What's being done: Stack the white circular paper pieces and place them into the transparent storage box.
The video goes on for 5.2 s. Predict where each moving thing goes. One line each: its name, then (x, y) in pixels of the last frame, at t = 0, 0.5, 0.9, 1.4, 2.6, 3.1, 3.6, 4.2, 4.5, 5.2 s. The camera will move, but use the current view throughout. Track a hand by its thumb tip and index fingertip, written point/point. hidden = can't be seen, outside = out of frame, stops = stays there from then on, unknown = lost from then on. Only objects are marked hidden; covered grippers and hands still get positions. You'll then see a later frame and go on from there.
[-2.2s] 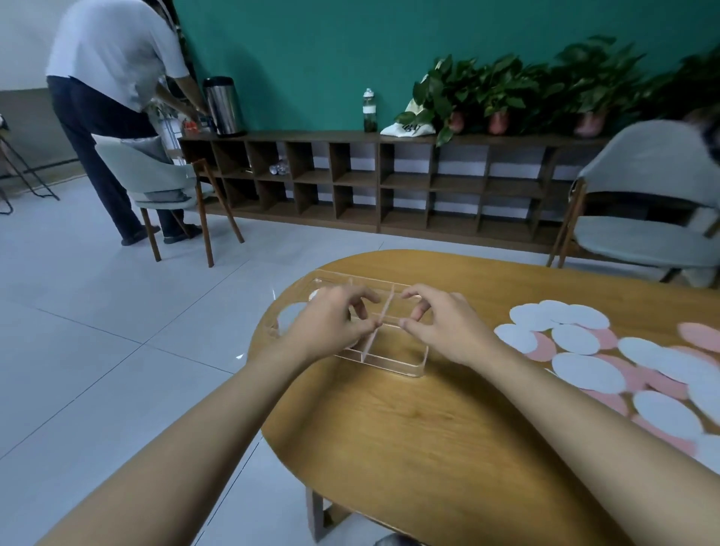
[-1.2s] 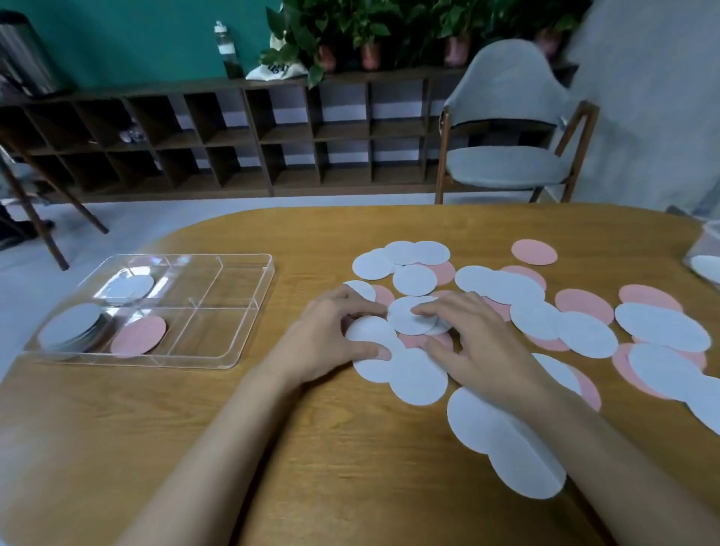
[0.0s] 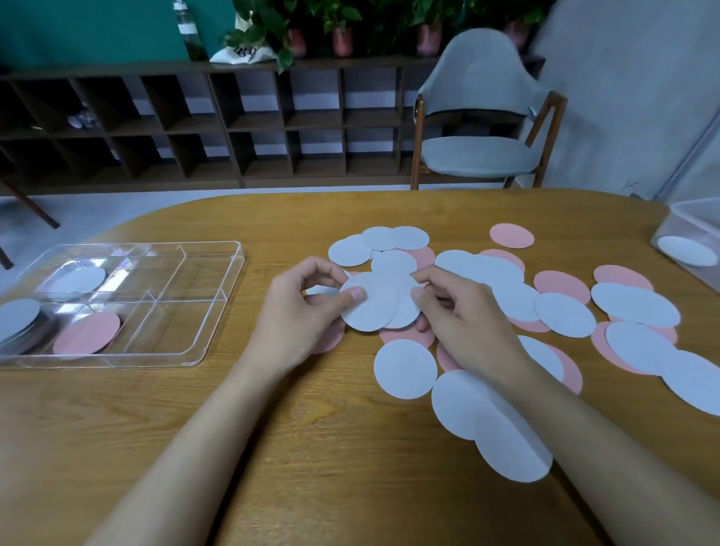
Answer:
stack of white paper circles: (396, 298) (409, 296) (411, 297) (392, 309) (395, 300) (444, 276) (452, 272) (422, 295) (430, 289) (438, 285)
white paper circle: hidden (382, 302) (382, 302) hidden hidden (411, 302) (417, 292) hidden hidden hidden
white paper circle: (321, 294) (321, 294) (321, 294) (321, 294) (321, 294) (321, 294) (321, 294) (321, 294) (337, 285) (390, 290)
left hand: (359, 290)/(345, 288) (403, 344)/(377, 306) (400, 371)/(399, 339) (376, 306)/(370, 302) (363, 283)/(369, 289) (416, 319)/(403, 286) (406, 291)/(407, 291) (399, 290)/(391, 289) (364, 295)/(344, 278) (377, 269)/(381, 274)
right hand: (420, 289)/(407, 289) (428, 284)/(420, 289) (428, 284)/(421, 289) (411, 296)/(399, 298) (428, 285)/(405, 281) (460, 274)/(448, 268) (468, 270)/(459, 259) (437, 290)/(425, 286) (447, 283)/(437, 271) (455, 281)/(442, 268)

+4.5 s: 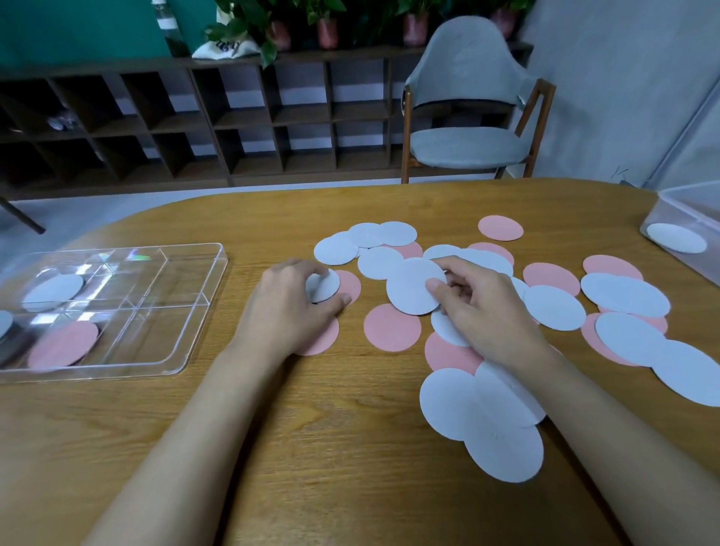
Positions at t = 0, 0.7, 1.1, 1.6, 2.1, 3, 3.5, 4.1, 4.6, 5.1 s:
stack of white paper circles: (416, 286) (424, 282) (406, 294) (433, 278) (432, 279) (413, 287) (428, 277) (427, 278) (413, 280) (427, 275)
white paper circle: (322, 285) (375, 289) hidden hidden hidden hidden hidden hidden hidden hidden
white paper circle: (335, 250) (335, 250) (335, 250) (335, 250) (335, 250) (335, 250) (345, 248) (361, 258) (405, 273) hidden
left hand: (349, 295)/(329, 277) (360, 268)/(365, 273) (388, 283)/(377, 287) (385, 299)/(380, 267) (376, 281)/(371, 286) (379, 275)/(378, 274) (361, 258)/(347, 233) (357, 251)/(354, 256) (388, 264)/(386, 269) (382, 282)/(370, 252)
right hand: (433, 280)/(423, 267) (441, 277)/(428, 264) (425, 281)/(424, 303) (450, 270)/(439, 270) (451, 268)/(441, 261) (429, 281)/(416, 278) (446, 272)/(436, 253) (445, 272)/(434, 256) (442, 273)/(417, 255) (444, 273)/(432, 251)

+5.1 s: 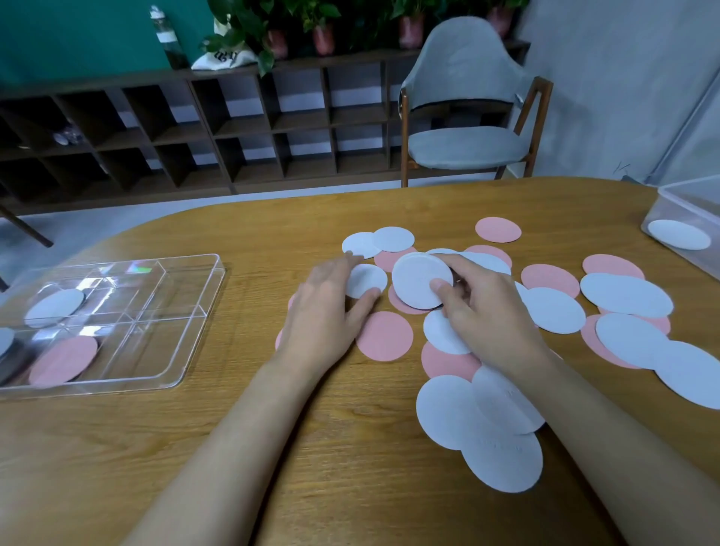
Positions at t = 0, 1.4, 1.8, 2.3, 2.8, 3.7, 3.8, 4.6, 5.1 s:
stack of white paper circles: (422, 280) (403, 290) (411, 289) (430, 287) (431, 284) (405, 305) (407, 304) (429, 282) (427, 284)
white paper circle: (450, 412) (450, 412) (450, 412) (450, 412) (437, 399) hidden hidden hidden hidden
white paper circle: (502, 454) (502, 454) (502, 454) (502, 454) (502, 454) (502, 454) (502, 454) (458, 423) (437, 410)
left hand: (377, 289)/(364, 259) (385, 290)/(385, 261) (395, 294)/(398, 269) (437, 348)/(425, 323) (437, 401)/(435, 368) (403, 304)/(399, 285) (406, 305)/(396, 276) (448, 439)/(455, 383) (448, 451)/(449, 377)
right hand: (439, 279)/(427, 256) (437, 281)/(404, 263) (430, 283)/(418, 244) (449, 282)/(432, 266) (451, 282)/(434, 265) (425, 297)/(406, 266) (427, 297)/(409, 267) (450, 278)/(433, 258) (449, 278)/(433, 257)

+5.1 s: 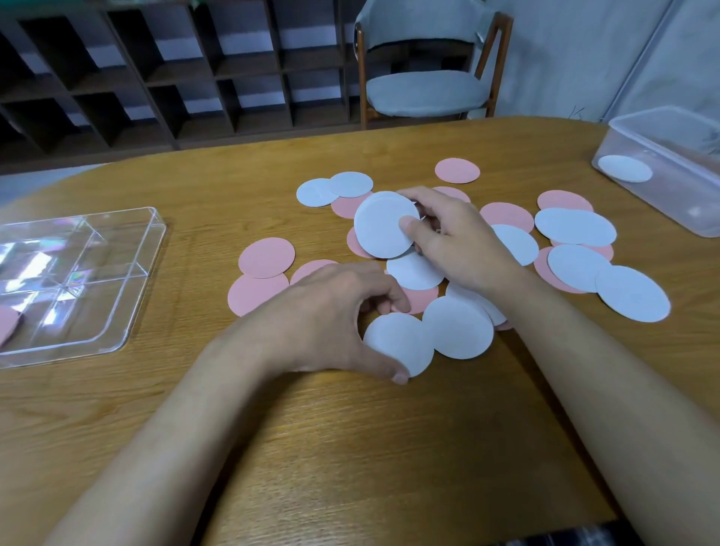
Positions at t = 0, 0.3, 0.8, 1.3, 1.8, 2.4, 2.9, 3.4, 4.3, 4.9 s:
stack of white paper circles: (386, 224) (386, 225) (379, 232) (367, 239) (462, 213) (468, 233) (447, 240) (450, 243) (454, 235) (437, 247)
white paper circle: (398, 344) (399, 315) (362, 238) hidden hidden hidden hidden hidden hidden hidden
white paper circle: (458, 326) (458, 326) (458, 326) (458, 326) (495, 318) (491, 247) hidden hidden hidden hidden
white paper circle: (414, 269) (414, 269) (414, 269) (414, 269) (414, 269) (414, 269) (414, 269) (418, 273) (424, 255) hidden
left hand: (409, 381)/(409, 313) (391, 328)/(393, 320) (343, 232)/(341, 240) (354, 241)/(342, 230) (441, 287)/(429, 260) (424, 244)/(422, 248) (430, 238)/(422, 216) (437, 254)/(427, 224) (408, 238)/(411, 234) (426, 245)/(414, 212)
right hand: (408, 216)/(391, 196) (408, 216)/(390, 198) (404, 224)/(378, 206) (382, 233)/(364, 209) (484, 206)/(463, 180) (490, 227)/(475, 200) (479, 233)/(451, 208) (469, 243)/(456, 216) (472, 237)/(459, 196) (449, 251)/(442, 200)

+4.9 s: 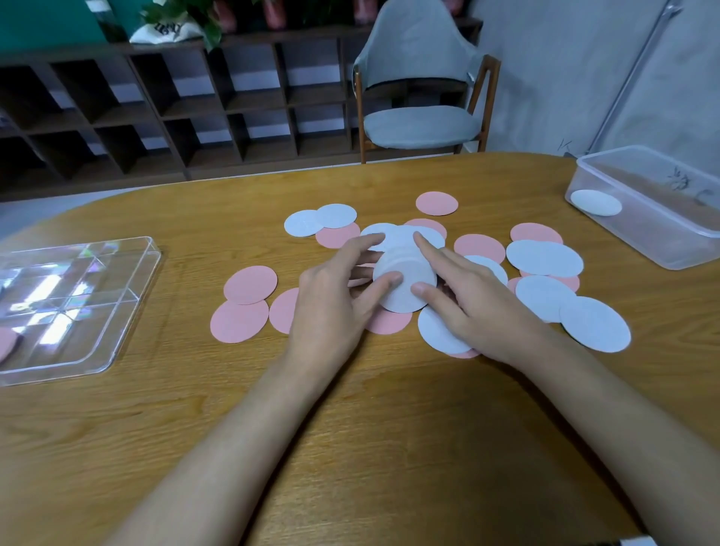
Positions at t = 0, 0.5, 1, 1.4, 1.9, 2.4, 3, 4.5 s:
stack of white paper circles: (405, 278) (437, 263) (440, 261) (433, 269) (408, 276) (416, 279) (367, 280) (30, 280)
white paper circle: (447, 329) (452, 327) (458, 306) (405, 277) hidden hidden hidden hidden
left hand: (394, 276)/(383, 245) (434, 319)/(423, 282) (435, 311)/(436, 305) (383, 284)/(381, 279) (395, 277)/(383, 245) (397, 287)/(396, 251) (344, 288)/(338, 270) outside
right hand: (417, 282)/(412, 234) (449, 267)/(441, 247) (450, 264)/(443, 243) (447, 272)/(431, 244) (431, 275)/(418, 233) (429, 281)/(428, 227) (391, 284)/(385, 261) (35, 261)/(50, 252)

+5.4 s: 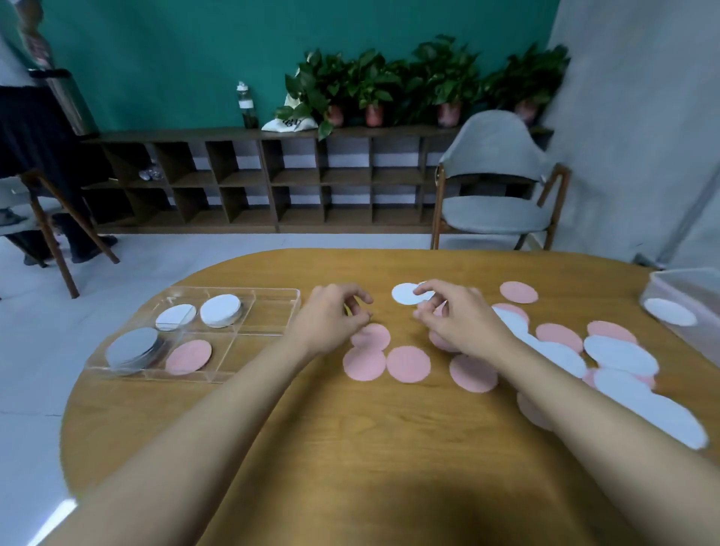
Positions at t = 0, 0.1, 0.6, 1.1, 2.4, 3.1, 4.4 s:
white paper circle: (406, 294) (406, 294) (407, 293) (421, 309) (501, 316) (498, 318) (514, 314)
white paper circle: (425, 290) (425, 290) (425, 290) (425, 290) (442, 299) (472, 319) hidden
left hand: (367, 312)/(370, 307) (391, 315)/(392, 308) (415, 306)/(407, 287) (411, 306)/(414, 305) (455, 302)/(438, 307) (470, 317)/(471, 306) (472, 323)/(467, 327)
right hand: (418, 311)/(414, 298) (448, 316)/(440, 300) (467, 318)/(461, 298) (456, 332)/(452, 304) (515, 317)/(510, 304) (519, 316)/(506, 304) (533, 312)/(527, 299)

